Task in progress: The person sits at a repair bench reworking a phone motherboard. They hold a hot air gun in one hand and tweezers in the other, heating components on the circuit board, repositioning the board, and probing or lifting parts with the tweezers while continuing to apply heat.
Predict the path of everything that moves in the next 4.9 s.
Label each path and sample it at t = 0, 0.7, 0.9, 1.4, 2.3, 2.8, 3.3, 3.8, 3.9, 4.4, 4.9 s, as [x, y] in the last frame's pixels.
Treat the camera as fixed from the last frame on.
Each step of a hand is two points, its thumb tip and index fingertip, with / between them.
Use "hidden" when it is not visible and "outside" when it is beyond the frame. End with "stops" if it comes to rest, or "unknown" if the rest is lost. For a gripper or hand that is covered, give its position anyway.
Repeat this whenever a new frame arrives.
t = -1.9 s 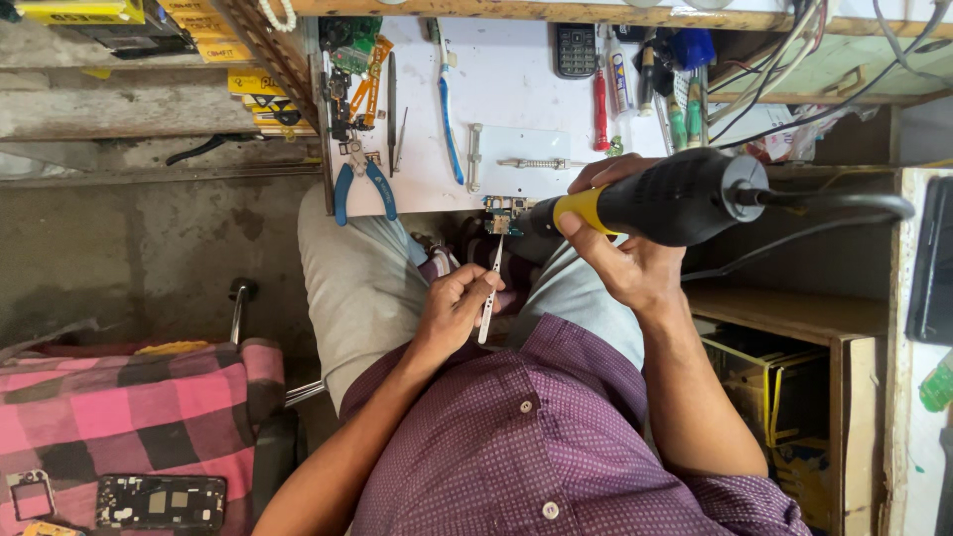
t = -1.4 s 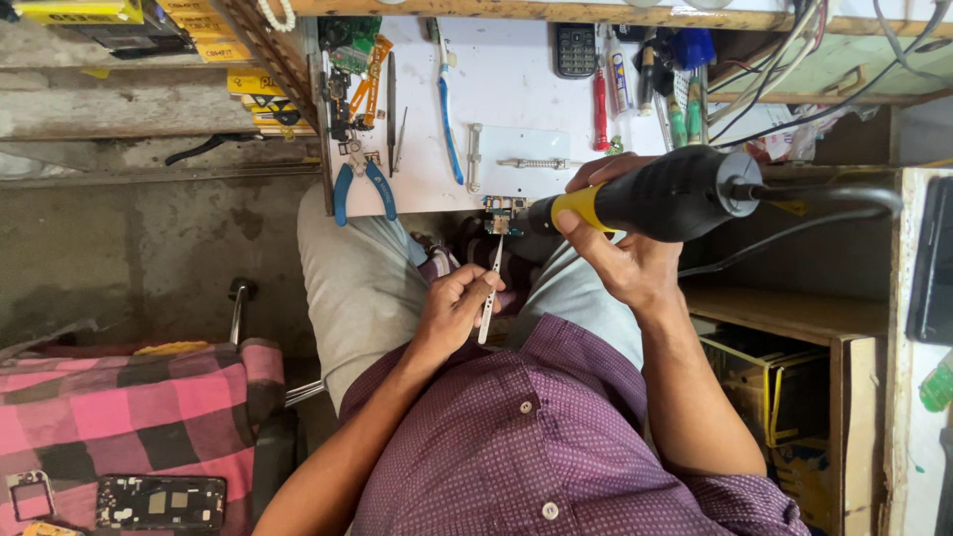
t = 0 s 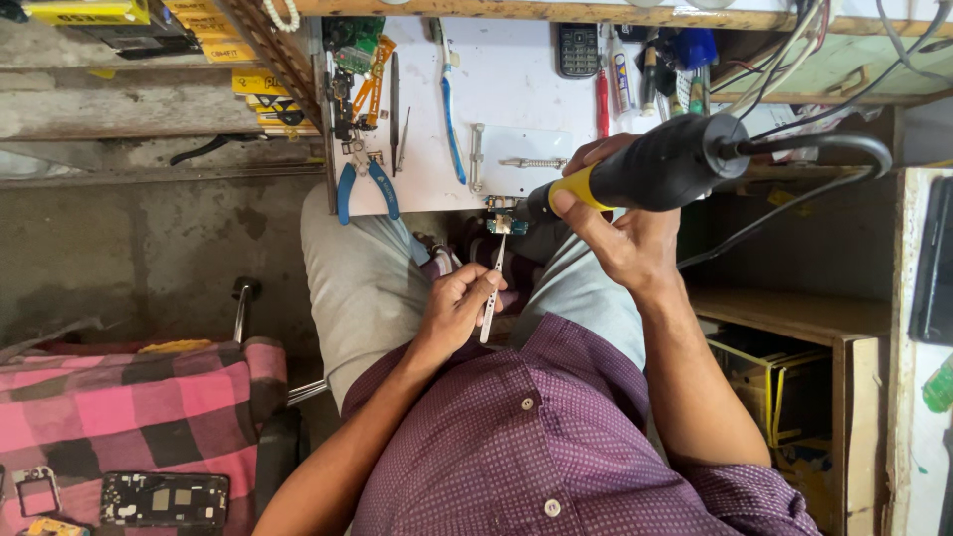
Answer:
black and yellow hot air gun: [631, 176] [643, 196] [646, 200] [641, 202] [650, 197] [649, 195] [664, 196] [658, 198] [655, 200] [647, 200] [628, 198]
right hand: [559, 199]/[587, 162] [567, 217]/[599, 179] [570, 219]/[603, 181] [565, 221]/[597, 187] [573, 215]/[606, 182] [576, 216]/[610, 177] [586, 211]/[622, 173] [582, 212]/[617, 179] [581, 215]/[613, 180] [573, 218]/[606, 180] [558, 216]/[587, 185]

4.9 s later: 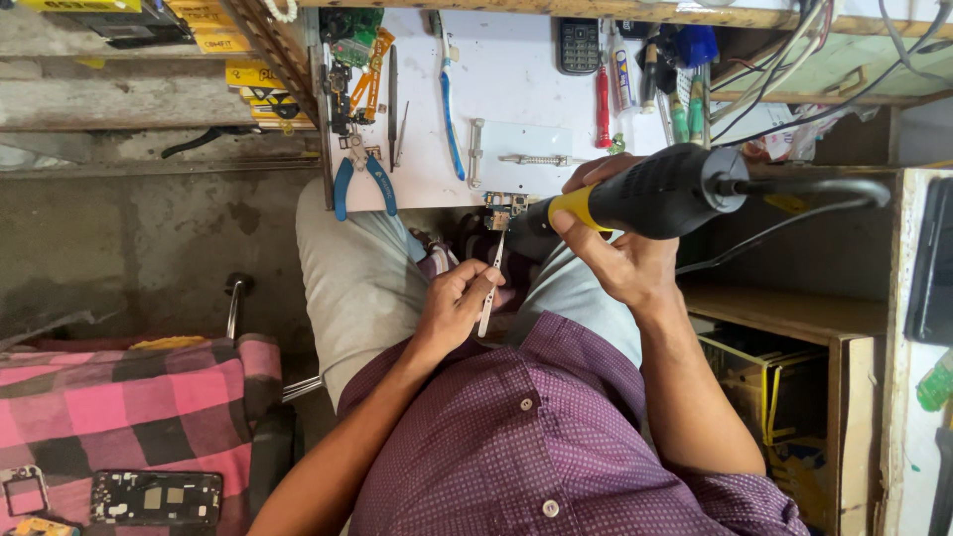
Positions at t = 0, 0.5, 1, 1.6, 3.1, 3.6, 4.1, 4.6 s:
black and yellow hot air gun: [630, 199] [625, 191] [625, 182] [630, 167] [608, 172] [592, 173] stops
metal tweezers: [493, 283] [493, 282] [493, 281] [493, 282] [478, 274] stops
left hand: [496, 271]/[501, 283] [495, 272]/[500, 284] [496, 270]/[501, 281] [498, 272]/[499, 279] [485, 264]/[488, 270] [480, 264]/[483, 269] stops
right hand: [558, 218]/[588, 186] [557, 213]/[583, 179] [555, 208]/[581, 174] [559, 193]/[583, 160] [543, 199]/[568, 157] [529, 199]/[553, 160] stops

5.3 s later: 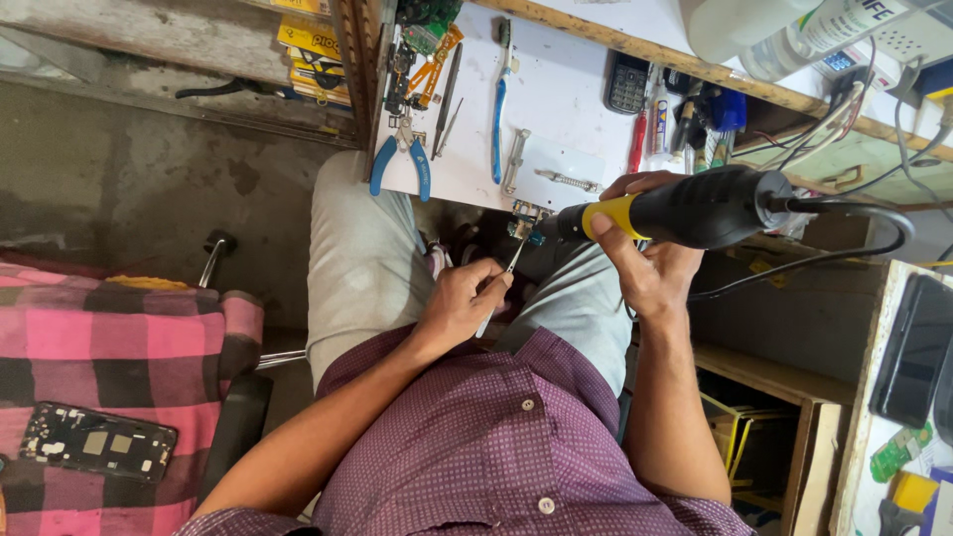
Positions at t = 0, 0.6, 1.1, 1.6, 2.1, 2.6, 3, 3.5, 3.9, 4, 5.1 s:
black and yellow hot air gun: [669, 211] [674, 214] [676, 219] [675, 220] [678, 220] [672, 214] [652, 208] [642, 205] [637, 203] [640, 204] [656, 215]
right hand: [598, 222]/[634, 187] [602, 224]/[638, 189] [601, 230]/[639, 194] [603, 230]/[641, 196] [607, 227]/[645, 194] [598, 221]/[637, 188] [582, 218]/[618, 185] [573, 214]/[607, 182] [571, 216]/[604, 184] [571, 218]/[605, 183] [589, 228]/[621, 195]

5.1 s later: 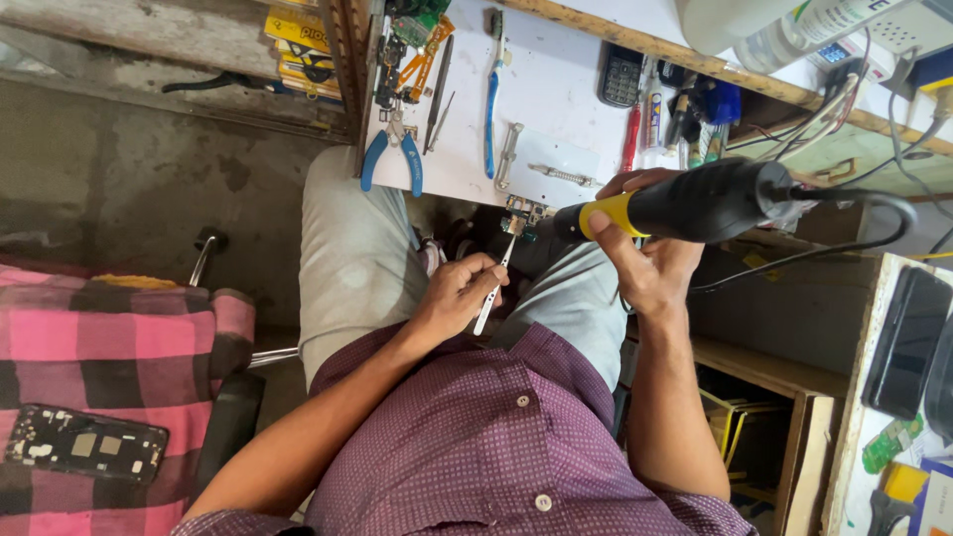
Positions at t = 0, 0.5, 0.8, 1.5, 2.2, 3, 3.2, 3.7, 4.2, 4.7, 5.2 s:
black and yellow hot air gun: [666, 207] [662, 202] [658, 198] [647, 196] [656, 199] [659, 205] [659, 206] [656, 201] [652, 198] [646, 195] [661, 214]
right hand: [595, 220]/[629, 186] [590, 215]/[625, 180] [588, 210]/[623, 178] [575, 207]/[611, 173] [586, 211]/[621, 178] [588, 219]/[623, 186] [589, 219]/[624, 183] [588, 208]/[625, 177] [585, 208]/[620, 180] [578, 208]/[612, 175] [587, 219]/[628, 188]

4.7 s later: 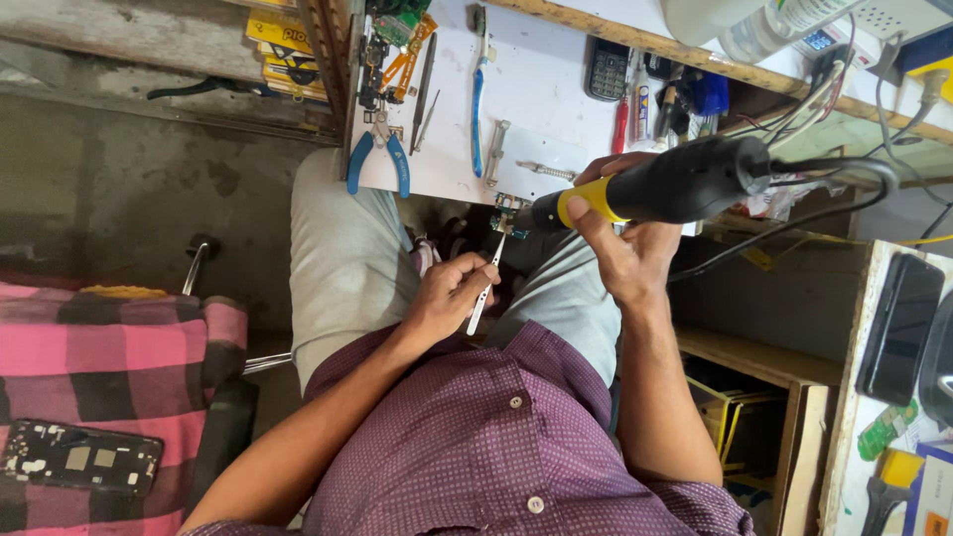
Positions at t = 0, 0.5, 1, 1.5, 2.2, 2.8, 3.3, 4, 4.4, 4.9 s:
black and yellow hot air gun: [645, 189] [661, 209] [652, 211] [647, 206] [630, 193] [745, 298] [754, 328] [780, 302] [689, 249] [648, 222]
metal tweezers: [487, 284] [485, 284] [483, 284] [484, 283] [485, 282] [400, 230] [429, 218] [448, 262] [477, 293] [469, 297]
left hand: [501, 265]/[504, 276] [499, 268]/[497, 275] [496, 268]/[493, 277] [494, 270]/[493, 275] [496, 269]/[493, 277] [384, 223]/[415, 226] [409, 200]/[449, 214] [449, 251]/[463, 248] [479, 285]/[483, 281] [475, 284]/[478, 285]
right hand: [575, 204]/[609, 169] [585, 216]/[626, 181] [578, 218]/[619, 184] [571, 217]/[610, 181] [557, 211]/[591, 174] [698, 299]/[735, 264] [712, 327]/[751, 285] [718, 306]/[782, 262] [619, 247]/[663, 216] [570, 225]/[610, 196]

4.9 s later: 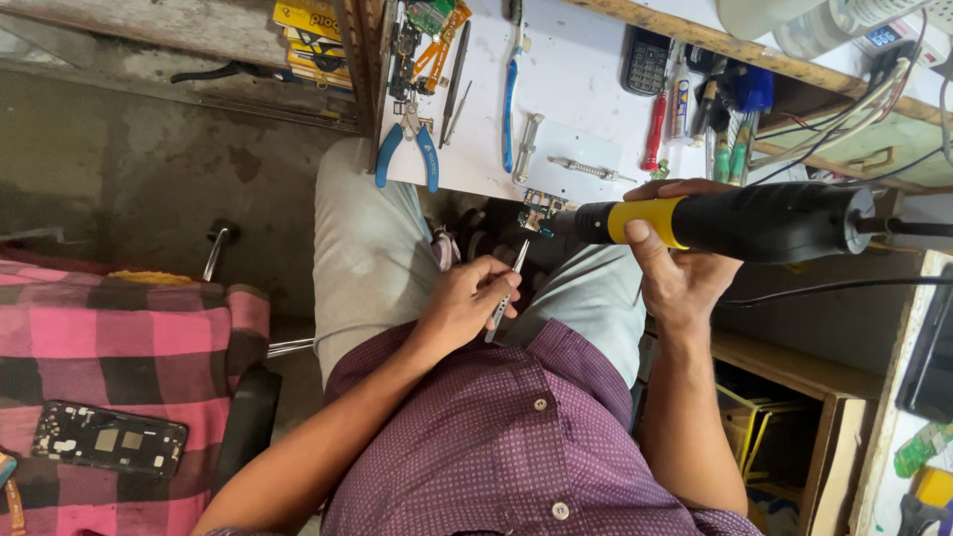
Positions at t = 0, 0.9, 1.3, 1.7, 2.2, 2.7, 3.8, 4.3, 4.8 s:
black and yellow hot air gun: [715, 222] [742, 240] [703, 232] [680, 222] [713, 211] [732, 209] [725, 216] [695, 220] [691, 220]
right hand: [629, 222]/[674, 193] [658, 229]/[704, 208] [616, 231]/[662, 204] [595, 231]/[632, 194] [625, 213]/[669, 186] [650, 210]/[686, 188] [637, 218]/[678, 193] [615, 224]/[655, 192] [608, 224]/[647, 192]

